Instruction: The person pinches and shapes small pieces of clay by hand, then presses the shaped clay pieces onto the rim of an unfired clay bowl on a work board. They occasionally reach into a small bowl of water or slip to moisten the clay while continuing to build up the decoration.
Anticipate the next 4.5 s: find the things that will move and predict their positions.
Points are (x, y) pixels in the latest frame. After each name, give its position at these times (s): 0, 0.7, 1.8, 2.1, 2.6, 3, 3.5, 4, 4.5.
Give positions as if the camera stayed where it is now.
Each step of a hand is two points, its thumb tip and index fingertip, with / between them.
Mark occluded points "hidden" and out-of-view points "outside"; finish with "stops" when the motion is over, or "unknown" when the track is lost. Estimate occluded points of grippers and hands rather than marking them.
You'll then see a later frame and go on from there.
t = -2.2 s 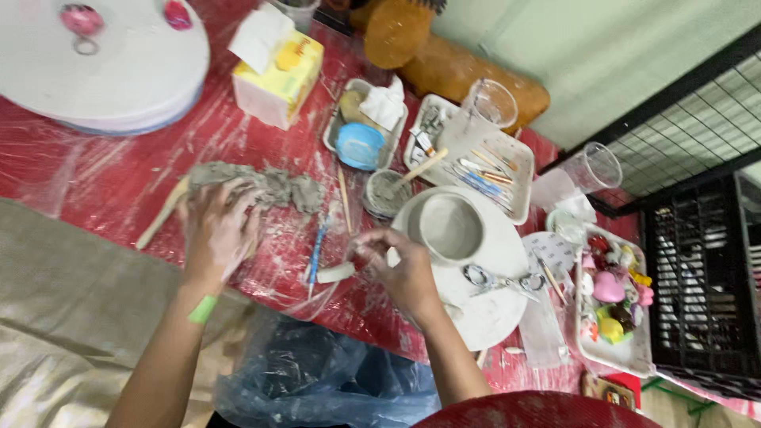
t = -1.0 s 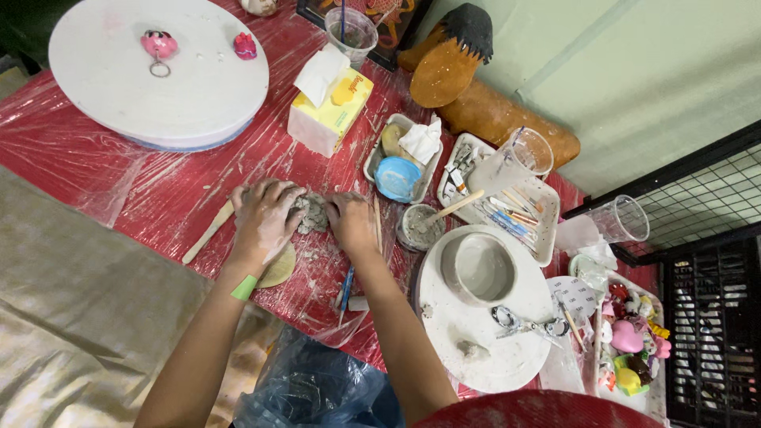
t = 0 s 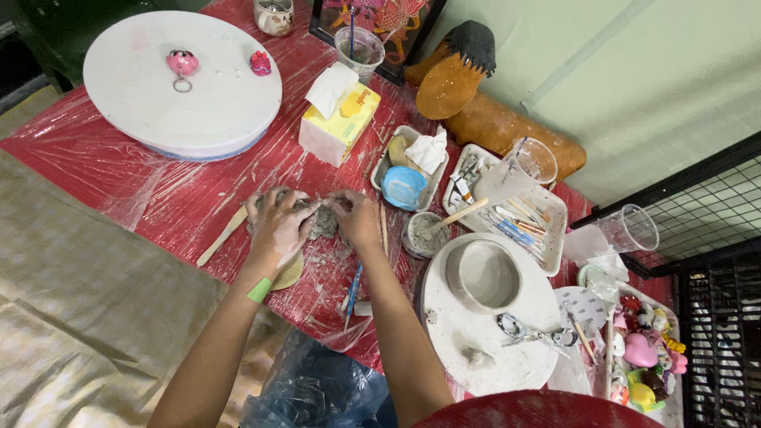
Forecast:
small pinch of gray clay: hidden hidden hidden hidden hidden (379, 251) (428, 314) hidden hidden
left hand: (309, 218)/(317, 208) (313, 220)/(316, 210) (312, 220)/(314, 209) (313, 221)/(314, 212) (324, 221)/(321, 195) (373, 263)/(376, 247) (422, 314)/(427, 305) (331, 268)/(336, 254) (276, 263)/(275, 250)
right hand: (324, 201)/(329, 194) (331, 198)/(339, 201) (336, 205)/(343, 204) (338, 218)/(342, 209) (359, 209)/(354, 201) (386, 259)/(377, 251) (427, 330)/(432, 313) (380, 278)/(381, 263) (300, 208)/(306, 193)

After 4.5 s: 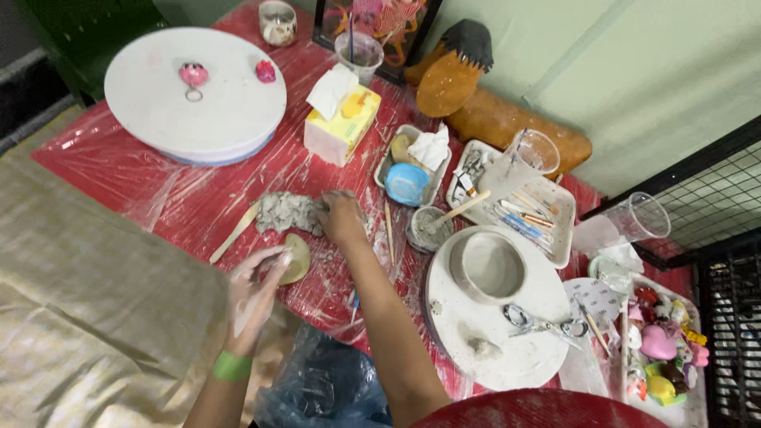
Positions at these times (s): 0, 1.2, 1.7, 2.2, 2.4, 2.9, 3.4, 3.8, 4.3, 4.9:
small shaped gray clay lump: (484, 347) (484, 347) (484, 347) (486, 369) stops
left hand: (286, 263)/(285, 251) (440, 393)/(448, 380) (442, 379)/(453, 358) (458, 386)/(467, 354) (459, 390)/(469, 356) (456, 391)/(467, 358) (454, 388)/(465, 358) (453, 387)/(466, 363) (454, 386)/(464, 362) (460, 388)/(465, 355)
right hand: (308, 210)/(314, 196) (459, 405)/(466, 398) (468, 391)/(481, 388) (469, 393)/(483, 387) (461, 391)/(477, 383) (464, 388)/(471, 380) (455, 401)/(472, 394) (448, 397)/(463, 389) (450, 399)/(468, 387) (486, 397)/(489, 385)

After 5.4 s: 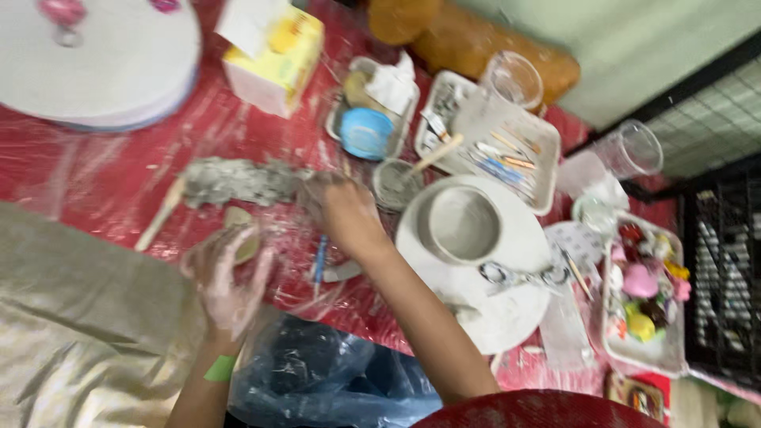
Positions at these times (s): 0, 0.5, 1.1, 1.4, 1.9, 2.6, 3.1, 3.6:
small shaped gray clay lump: (461, 311) (461, 311) (456, 317) (454, 320) (449, 323) (443, 327) (445, 332) (447, 322)
left hand: (270, 252)/(250, 230) (245, 255)/(228, 232) (343, 299)/(347, 277) (441, 338)/(447, 307) (438, 334)/(444, 307) (427, 334)/(434, 322) (424, 337)/(444, 319) (372, 293)/(373, 257)
right hand: (308, 199)/(303, 190) (280, 174)/(282, 161) (425, 279)/(427, 267) (468, 329)/(467, 317) (446, 335)/(455, 323) (436, 340)/(445, 331) (449, 343)/(454, 327) (478, 335)/(477, 329)

